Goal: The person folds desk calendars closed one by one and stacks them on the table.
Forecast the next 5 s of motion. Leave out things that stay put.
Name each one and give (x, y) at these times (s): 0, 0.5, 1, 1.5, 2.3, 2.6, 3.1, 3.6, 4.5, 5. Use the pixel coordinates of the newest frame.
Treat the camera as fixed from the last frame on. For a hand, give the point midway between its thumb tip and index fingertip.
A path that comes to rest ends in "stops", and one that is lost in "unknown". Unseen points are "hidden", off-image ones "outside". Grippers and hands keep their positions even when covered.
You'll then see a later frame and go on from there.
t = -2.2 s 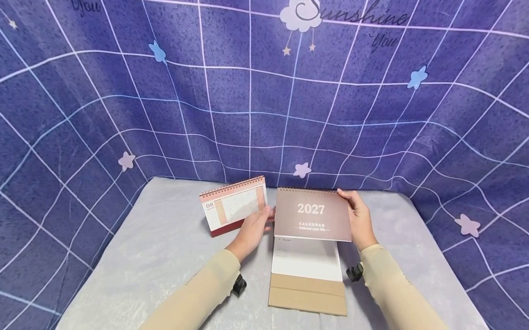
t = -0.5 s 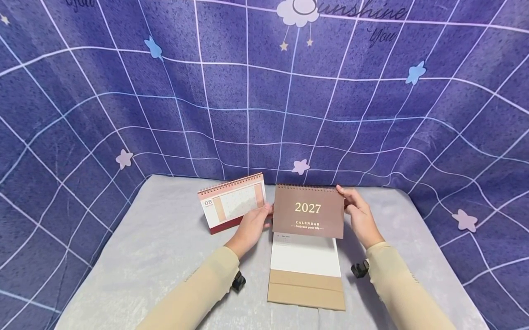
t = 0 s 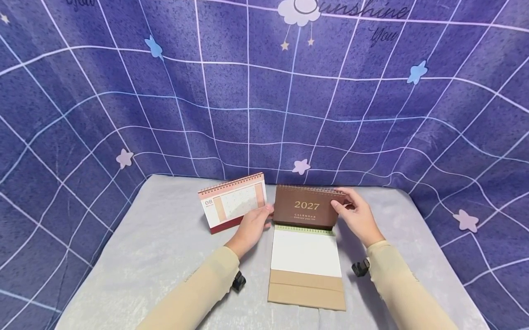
brown 2027 desk calendar: (307, 208) (307, 207) (307, 207) (307, 207) (311, 200) (310, 200) (313, 198) (313, 198) (314, 201) (312, 206)
left hand: (266, 206) (269, 212) (270, 215) (269, 214) (271, 208) (270, 207) (271, 204) (271, 206) (274, 212) (274, 217)

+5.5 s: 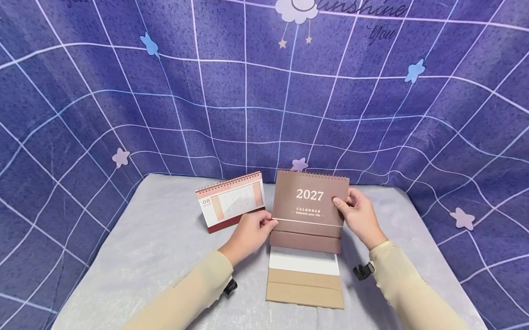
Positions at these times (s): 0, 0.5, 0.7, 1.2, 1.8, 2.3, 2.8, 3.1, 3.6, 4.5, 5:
brown 2027 desk calendar: (309, 210) (307, 217) (306, 221) (305, 228) (304, 239) (304, 250) (303, 259) stops
left hand: (270, 224) (269, 230) (269, 234) (267, 241) (265, 254) (265, 263) (264, 271) (263, 272) (264, 271) (264, 270) (257, 261)
right hand: (329, 198) (329, 207) (325, 207) (323, 211) (322, 224) (323, 234) (321, 244) (322, 246) stops

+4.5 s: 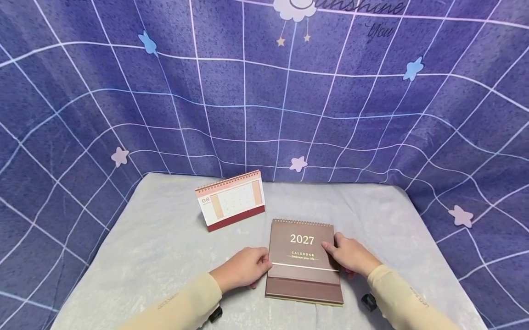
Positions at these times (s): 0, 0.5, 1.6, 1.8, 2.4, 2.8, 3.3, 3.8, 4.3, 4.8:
red 2027 desk calendar: (231, 200) (231, 200) (231, 200) (231, 200) (231, 200) (231, 199) (233, 200) (243, 199) (251, 204) (250, 204)
left hand: (264, 268) (257, 259) (207, 226) (201, 221) (201, 220) (202, 223) (205, 220) (213, 220) (220, 222) (220, 221)
right hand: (322, 248) (323, 247) (315, 227) (313, 226) (302, 218) (291, 207) (280, 203) (277, 194) (275, 190) (273, 186)

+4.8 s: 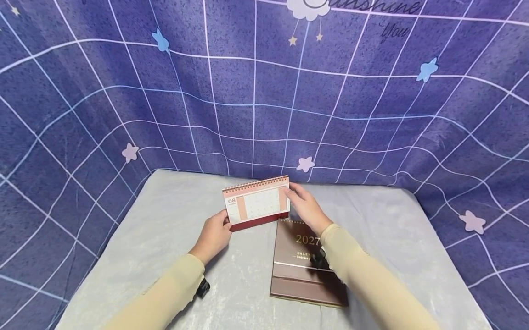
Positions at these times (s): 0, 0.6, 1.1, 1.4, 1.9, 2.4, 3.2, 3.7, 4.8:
right hand: (280, 186) (282, 180) (281, 176) (279, 174) (280, 172) (283, 175) (278, 184) (278, 185) (282, 187)

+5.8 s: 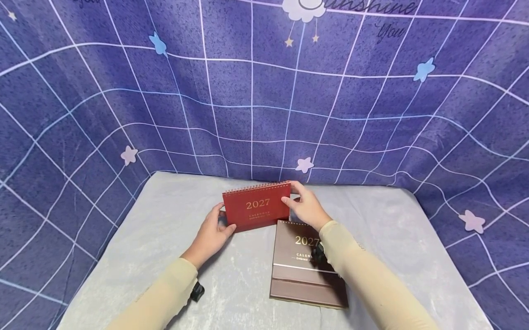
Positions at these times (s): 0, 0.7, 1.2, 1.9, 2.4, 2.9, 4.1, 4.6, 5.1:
red 2027 desk calendar: (258, 206) (258, 207) (257, 198) (268, 195) (286, 210) (301, 239) (309, 258) (308, 258) (298, 255)
left hand: (223, 214) (224, 211) (223, 204) (230, 199) (248, 212) (263, 235) (272, 252) (272, 252) (262, 248)
right hand: (277, 192) (277, 198) (280, 191) (293, 189) (310, 197) (323, 221) (332, 243) (332, 246) (323, 241)

